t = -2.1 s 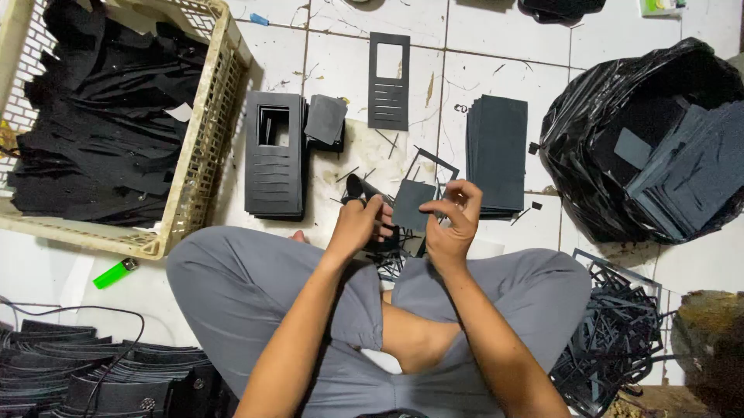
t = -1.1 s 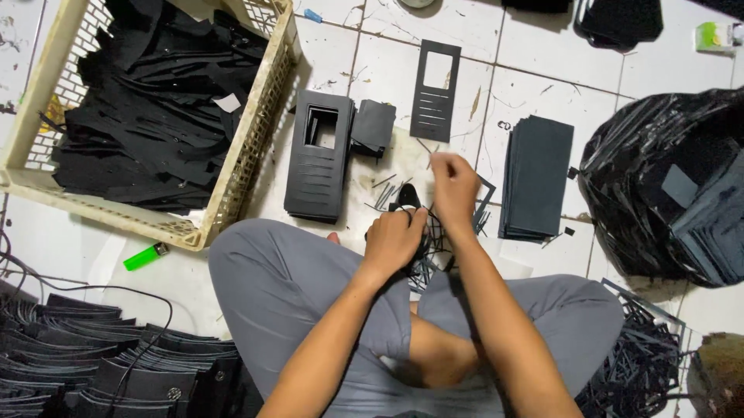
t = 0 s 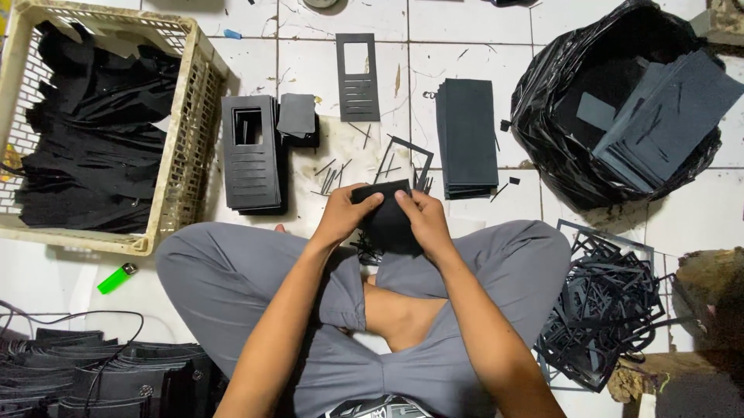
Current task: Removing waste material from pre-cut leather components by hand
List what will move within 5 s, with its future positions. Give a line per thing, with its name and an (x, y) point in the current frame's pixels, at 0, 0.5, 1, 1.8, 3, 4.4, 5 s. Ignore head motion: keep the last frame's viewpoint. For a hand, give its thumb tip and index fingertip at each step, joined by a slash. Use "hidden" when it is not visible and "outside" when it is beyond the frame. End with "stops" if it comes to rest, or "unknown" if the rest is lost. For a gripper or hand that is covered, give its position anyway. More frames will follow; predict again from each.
black slotted leather panel: (387, 214) (388, 218) (391, 221) (383, 224) (394, 219) (372, 198) (348, 181)
thin leather border offcut: hidden hidden (385, 177) (369, 179) (365, 205) (400, 191) (400, 191)
left hand: (381, 200)/(379, 201) (384, 201)/(382, 206) (383, 190)/(389, 197) (353, 176)/(369, 191) (354, 175)/(351, 164) (376, 186)/(370, 181) (382, 198)/(363, 173)
right hand: (397, 196)/(393, 201) (408, 194)/(407, 199) (415, 183)/(417, 174) (396, 199)/(391, 206) (403, 188)/(401, 192) (395, 200)/(382, 207) (389, 208)/(381, 224)

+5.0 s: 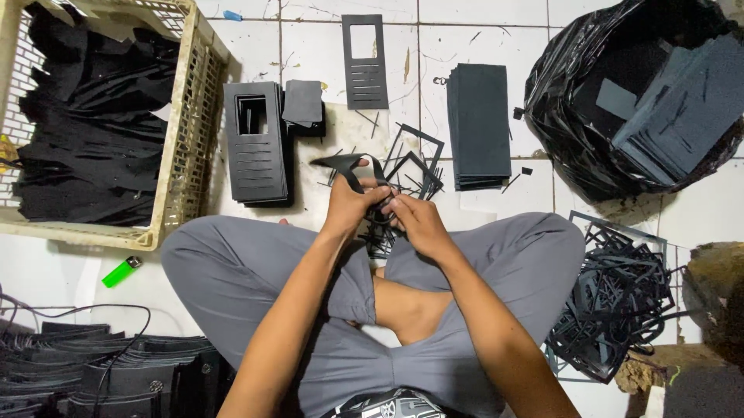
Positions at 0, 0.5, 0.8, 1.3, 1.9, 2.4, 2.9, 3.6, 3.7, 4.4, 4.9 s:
black slotted leather panel: (355, 174) (357, 173) (353, 175) (352, 181) (348, 169) (403, 181) (408, 221) (393, 191) (392, 189) (384, 198) (385, 198)
left hand: (389, 191)/(369, 166) (379, 179)/(359, 150) (384, 184)/(358, 149) (367, 178)/(346, 149) (364, 173)/(347, 154) (376, 194)/(364, 208) (390, 199)/(401, 211) (381, 183)/(386, 175) (375, 179)/(382, 180) (388, 183)/(387, 182) (390, 183)/(389, 182)
right hand: (396, 202)/(388, 218) (374, 217)/(377, 215) (373, 213)/(376, 224) (373, 215)/(375, 223) (374, 219)/(375, 223) (426, 178)/(417, 201) (462, 183)/(462, 207) (404, 182)/(413, 161) (403, 183)/(412, 160) (392, 194)/(403, 164) (396, 192)/(406, 160)

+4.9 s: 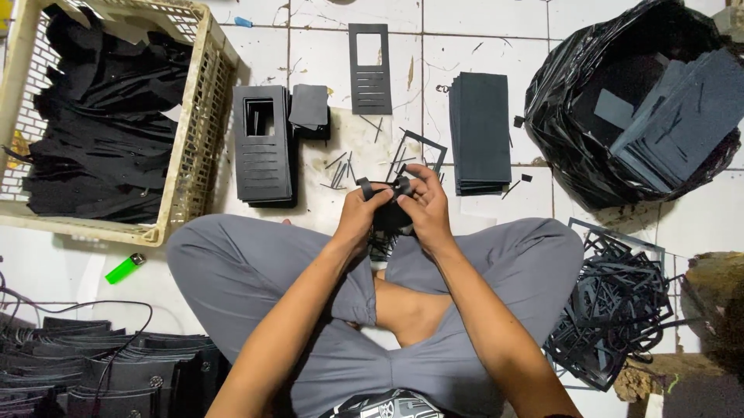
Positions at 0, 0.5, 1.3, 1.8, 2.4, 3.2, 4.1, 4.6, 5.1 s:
left hand: (393, 190)/(392, 190) (399, 195)/(393, 190) (381, 181)/(386, 191) (378, 181)/(383, 189) (372, 180)/(379, 185) (375, 177)/(383, 178) (392, 190)/(389, 198) (390, 182)/(386, 193) (390, 178)/(389, 188)
right hand: (399, 199)/(409, 168) (398, 202)/(410, 167) (412, 191)/(423, 160) (408, 193)/(417, 166) (410, 197)/(413, 167) (417, 182)/(413, 174) (393, 199)/(392, 198) (401, 191)/(399, 194) (399, 190)/(398, 191)

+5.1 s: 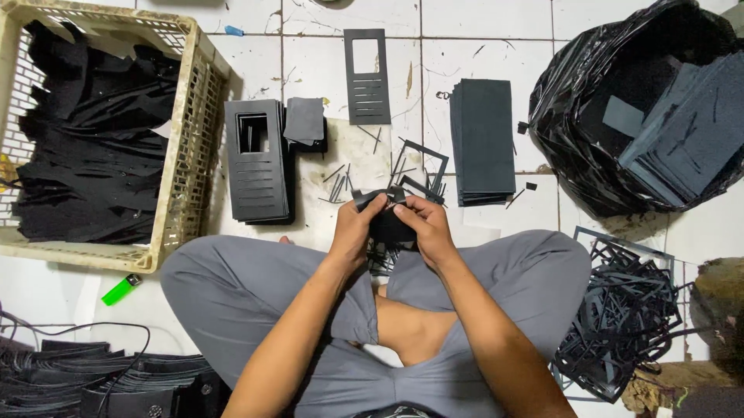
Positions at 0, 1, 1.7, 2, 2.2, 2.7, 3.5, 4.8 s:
black slotted leather panel: (387, 215) (394, 222) (393, 213) (390, 213) (390, 211) (390, 206) (404, 207) (384, 215)
left hand: (385, 194)/(385, 204) (375, 195)/(381, 199) (369, 193)/(381, 198) (393, 205)/(386, 207) (391, 205)/(385, 207) (385, 203)/(372, 187) (362, 197)/(364, 194) (375, 196)/(376, 199)
right hand: (394, 207)/(393, 208) (396, 208)/(395, 205) (410, 202)/(404, 203) (403, 203)/(400, 202) (404, 201)/(403, 202) (399, 201)/(401, 204) (424, 195)/(425, 203) (391, 209)/(389, 205)

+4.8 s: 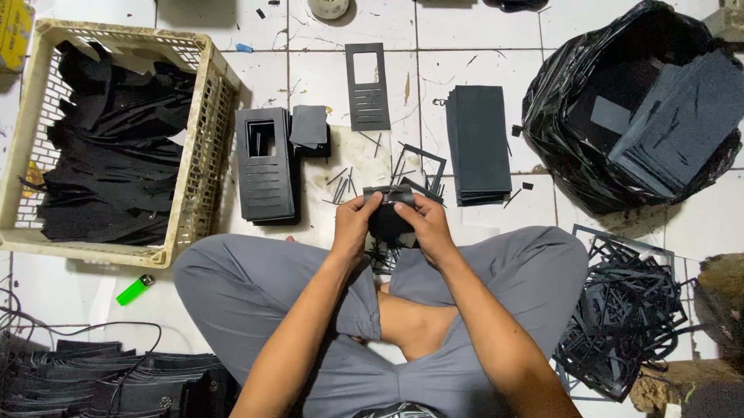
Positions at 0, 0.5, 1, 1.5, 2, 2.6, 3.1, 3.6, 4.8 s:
left hand: (380, 195)/(382, 198) (388, 198)/(387, 203) (396, 199)/(390, 202) (384, 195)/(385, 205) (376, 193)/(385, 201) (376, 195)/(378, 218) (392, 206)/(388, 214) (390, 211)/(390, 217) (387, 204)/(387, 205)
right hand: (395, 205)/(393, 203) (393, 208)/(391, 207) (395, 204)/(392, 204) (392, 210)/(389, 208) (398, 203)/(411, 182) (393, 206)/(393, 203) (395, 207)/(396, 204) (400, 207)/(395, 210) (418, 194)/(415, 196)

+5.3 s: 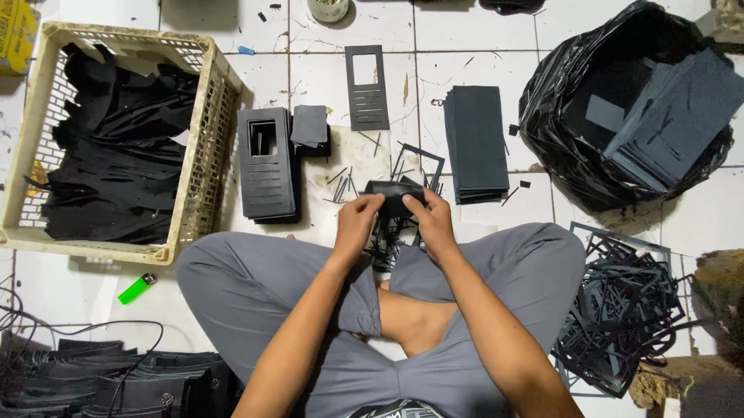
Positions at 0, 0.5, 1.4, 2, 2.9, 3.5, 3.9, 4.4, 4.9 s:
left hand: (382, 197)/(383, 200) (393, 206)/(393, 201) (393, 205)/(392, 208) (393, 201)/(390, 200) (389, 201)/(390, 199) (379, 198)/(381, 213) (379, 200)/(381, 219) (387, 205)/(390, 215) (390, 201)/(389, 202)
right hand: (405, 200)/(403, 191) (397, 205)/(396, 207) (396, 210)/(399, 211) (404, 202)/(402, 198) (418, 194)/(414, 196) (398, 201)/(413, 176) (394, 201)/(397, 197) (426, 193)/(423, 199) (402, 204)/(400, 203)

